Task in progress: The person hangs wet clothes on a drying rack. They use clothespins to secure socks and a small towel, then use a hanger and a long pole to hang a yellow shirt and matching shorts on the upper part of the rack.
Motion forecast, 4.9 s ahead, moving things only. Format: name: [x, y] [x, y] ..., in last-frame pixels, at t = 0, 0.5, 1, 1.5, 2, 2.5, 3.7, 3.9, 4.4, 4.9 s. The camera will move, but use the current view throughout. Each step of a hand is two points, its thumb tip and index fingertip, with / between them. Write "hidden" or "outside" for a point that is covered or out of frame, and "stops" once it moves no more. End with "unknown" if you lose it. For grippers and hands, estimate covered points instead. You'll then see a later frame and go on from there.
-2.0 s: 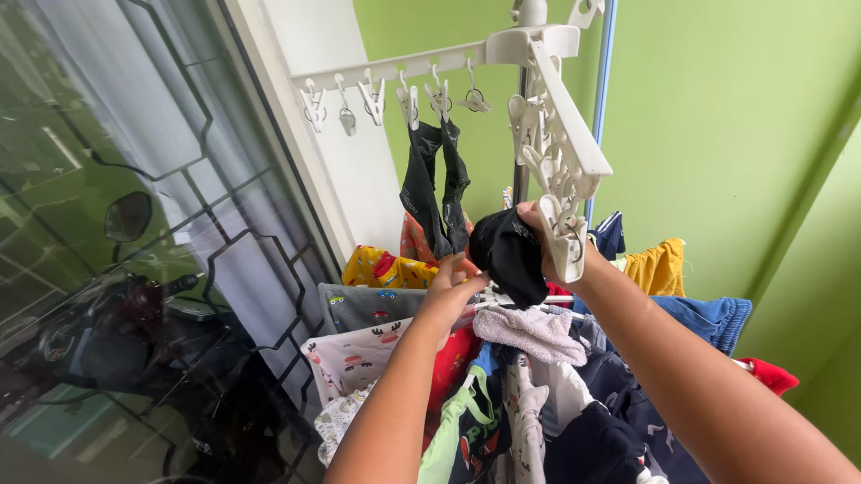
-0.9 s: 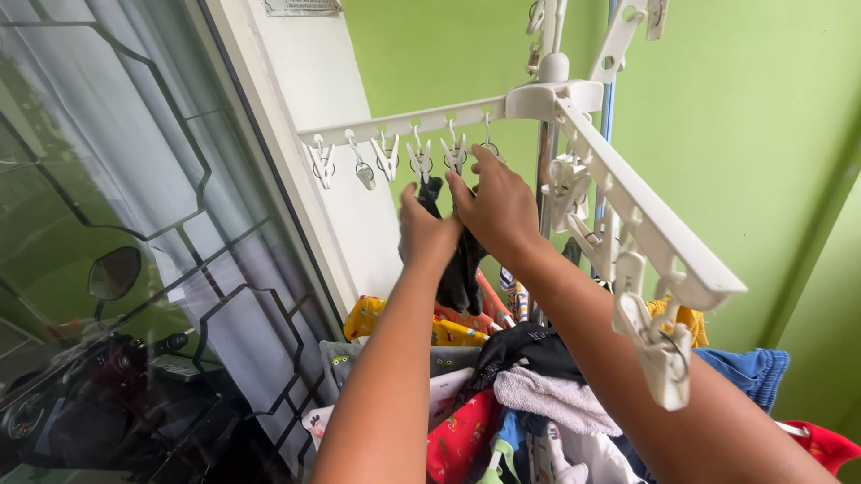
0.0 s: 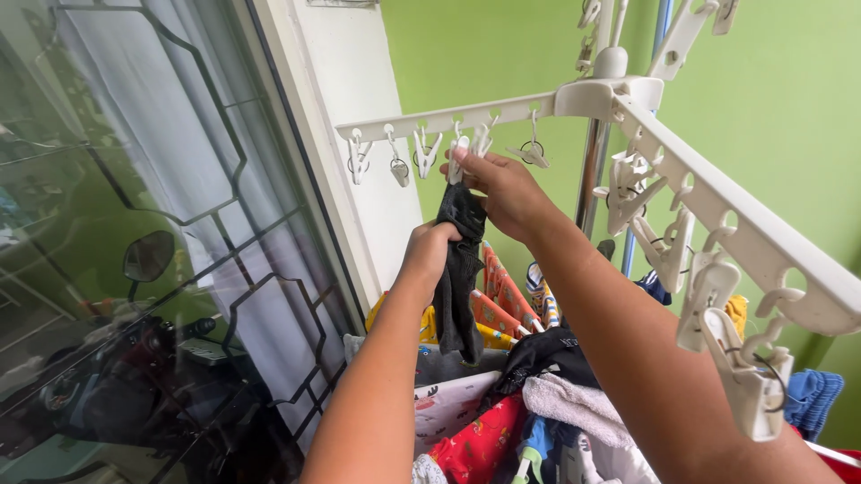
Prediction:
pair of dark gray socks: [459, 269] [442, 280] [397, 306] [412, 325] [450, 324] [474, 285] [500, 224] [490, 215] [483, 202] [509, 197]
left hand: [458, 239]/[466, 235] [430, 254]/[440, 243] [306, 281]/[352, 256] [376, 310]/[401, 298] [461, 315]/[394, 258] [475, 233]/[471, 232] [486, 172]/[487, 171] [473, 165]/[474, 165] [464, 148]/[465, 144] [503, 285]/[505, 286]
right hand: [454, 154]/[451, 163] [456, 163]/[481, 175] [412, 308]/[409, 299] [422, 295]/[427, 296] [446, 294]/[431, 272] [492, 221]/[496, 206] [503, 118]/[518, 123] [503, 123]/[512, 124] [492, 125]/[500, 126] [522, 200]/[530, 181]

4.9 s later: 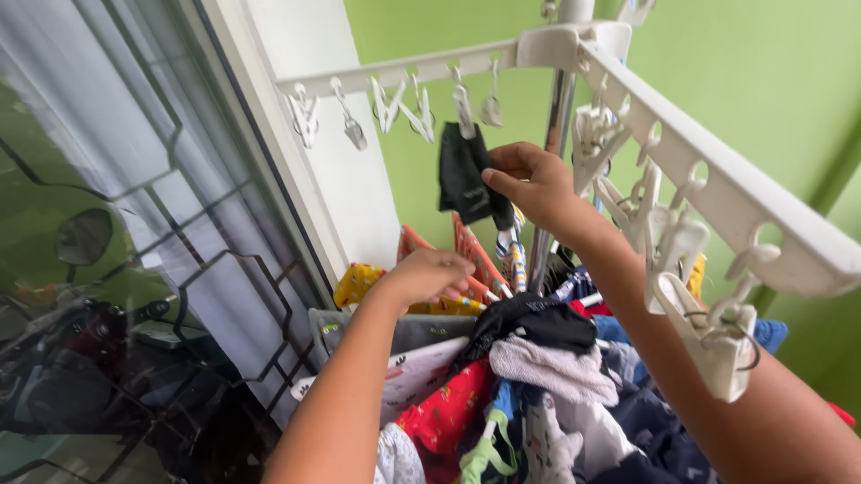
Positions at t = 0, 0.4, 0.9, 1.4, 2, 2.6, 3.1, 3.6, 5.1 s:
black sock with frayed cuff: [535, 323] [540, 323] [500, 305] [310, 435] outside outside outside outside [322, 458]
left hand: [466, 269]/[470, 269] [496, 337]/[489, 340] [462, 349]/[453, 304] [291, 420]/[296, 417] outside outside outside/[248, 470] [261, 435]/[273, 429] [349, 323]/[356, 302]
right hand: [484, 177]/[493, 155] [530, 302]/[546, 285] [495, 247]/[492, 250] [324, 373]/[324, 350] outside/[274, 483] [293, 473]/[298, 445] outside/[263, 471] [269, 468]/[252, 462] [365, 365]/[362, 326]

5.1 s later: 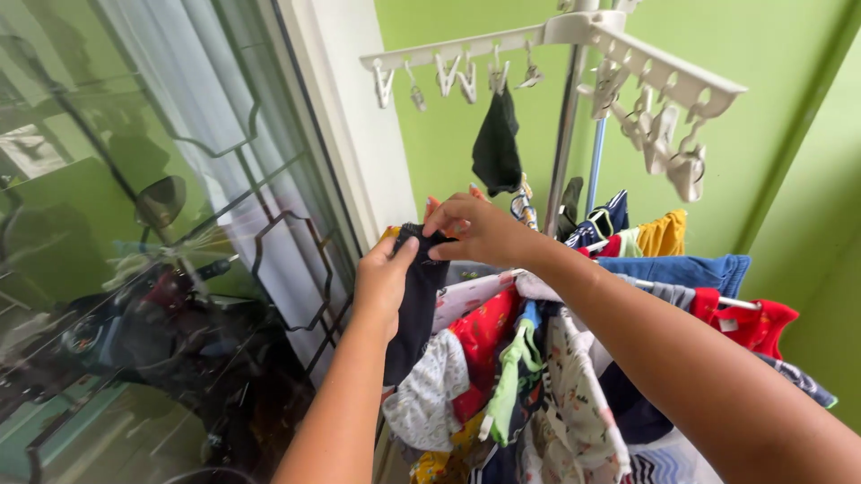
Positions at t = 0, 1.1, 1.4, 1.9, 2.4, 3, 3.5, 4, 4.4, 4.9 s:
black sock with frayed cuff: [417, 298] [499, 301] [499, 301] [499, 301] [499, 301] [499, 301] [499, 301] [499, 301] [499, 301] [486, 270]
black sock with logo: hidden [565, 273] [521, 251] [489, 252] [472, 269] [485, 254] [504, 232] [480, 251] [409, 279] [406, 273]
small pale pink towel: [535, 286] [603, 247] [587, 267] [576, 250] stops
left hand: [412, 236]/[412, 227] [546, 289]/[540, 294] [499, 236]/[496, 242] [465, 241]/[461, 244] [441, 279]/[441, 278] [464, 272]/[448, 272] [454, 204]/[502, 207] [421, 267]/[413, 271] [397, 239]/[383, 242] [400, 230]/[388, 226]
right hand: [432, 256]/[428, 231] [580, 206]/[585, 209] [546, 232]/[552, 236] [501, 261]/[504, 254] [464, 273]/[465, 261] [494, 243]/[490, 240] [525, 205]/[510, 226] [542, 196]/[544, 200] [482, 262]/[488, 260] [469, 248]/[469, 236]

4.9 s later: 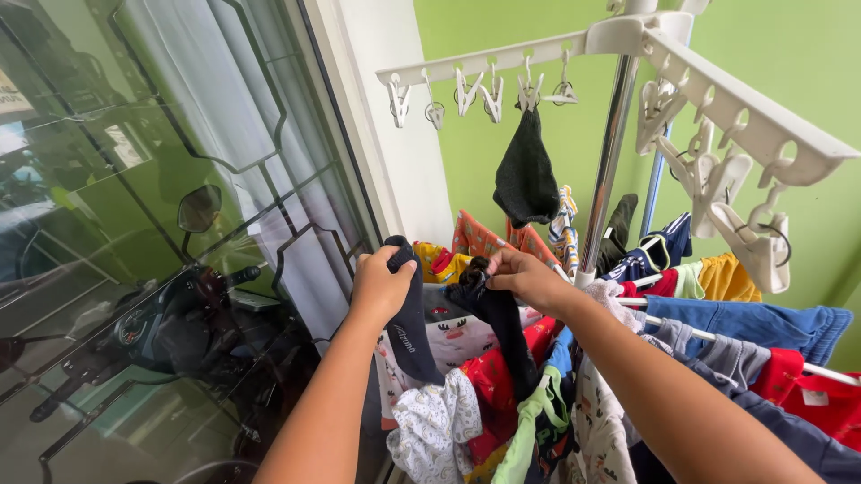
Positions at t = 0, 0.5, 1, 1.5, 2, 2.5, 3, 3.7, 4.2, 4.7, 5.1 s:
black sock with frayed cuff: [500, 316] [506, 294] [468, 246] [472, 216] [491, 204] [476, 198] [473, 182] stops
black sock with logo: [408, 316] [462, 289] [433, 257] [441, 226] [453, 211] [447, 202] [461, 187] stops
small pale pink towel: [612, 302] [612, 302] [612, 302] [612, 302] [612, 302] [612, 302] [612, 302] [570, 317] [462, 333] [422, 315] [411, 274]
left hand: [409, 263]/[399, 256] [474, 226]/[465, 234] [438, 193]/[412, 183] [442, 158]/[436, 156] [456, 128]/[457, 125] [449, 125]/[454, 119] [496, 265]/[491, 268] [548, 260]/[532, 274] [462, 288]/[443, 272] [392, 262]/[383, 265] [396, 245]/[397, 237]
right hand: [487, 284]/[488, 271] [465, 243]/[470, 224] [455, 111]/[486, 100] [463, 80]/[467, 81] [466, 81]/[467, 82] [464, 91]/[468, 98] [555, 235]/[558, 252] [561, 283]/[565, 290] [481, 261]/[475, 255] [454, 249]/[446, 249] [450, 229]/[449, 230]

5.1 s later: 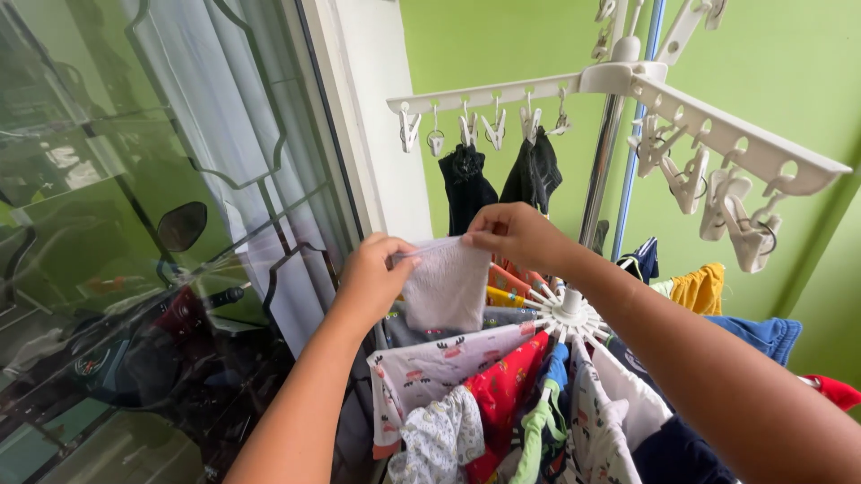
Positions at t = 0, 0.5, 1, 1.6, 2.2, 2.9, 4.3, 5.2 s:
small pale pink towel: [445, 284] [406, 257] [394, 234] [405, 214] [417, 210] stops
white patterned baby garment: [439, 434] [439, 434] hidden hidden hidden hidden hidden [468, 439]
left hand: [415, 260]/[415, 252] [410, 186]/[397, 188] [390, 171]/[382, 169] [390, 153]/[377, 150] [383, 155]/[362, 147] [588, 120]/[594, 84] [398, 252]/[383, 230] [429, 431]/[433, 422]
right hand: [471, 244]/[470, 244] [413, 155]/[423, 149] [401, 111]/[408, 119] [402, 119]/[405, 128] [446, 147]/[447, 146] [629, 119]/[637, 54] [470, 127]/[476, 48] [501, 368]/[486, 364]

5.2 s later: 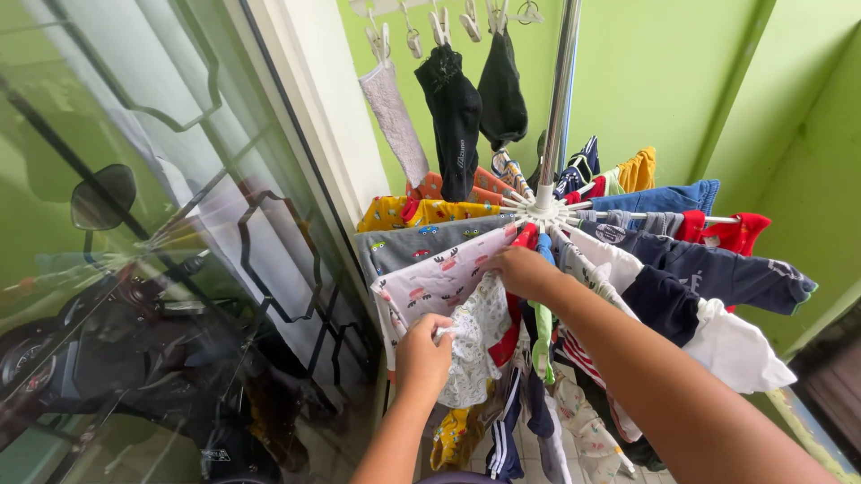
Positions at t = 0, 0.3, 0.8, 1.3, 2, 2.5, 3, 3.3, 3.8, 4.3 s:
drying rack with clip arms: [543, 211] [543, 211] [543, 211] [543, 211] [564, 203] [561, 194] [555, 197] [555, 193] [570, 197] [590, 224]
white patterned baby garment: [474, 343] [471, 343] [458, 362] [485, 335] stops
left hand: [450, 335]/[451, 327] [450, 329]/[447, 325] [412, 346]/[405, 332] [398, 382]/[391, 367] [544, 217]/[529, 198] [538, 203]/[536, 194] [533, 206]/[529, 197] [529, 226]/[521, 211] [506, 292]/[498, 262] [569, 362]/[568, 342]
right hand: [496, 269]/[481, 270] [491, 266]/[487, 274] [458, 311]/[440, 282] [469, 367]/[455, 365] [574, 229]/[580, 202] [554, 208]/[563, 189] [548, 208]/[558, 191] [546, 212]/[559, 193] [537, 258]/[538, 241] [618, 345]/[615, 336]

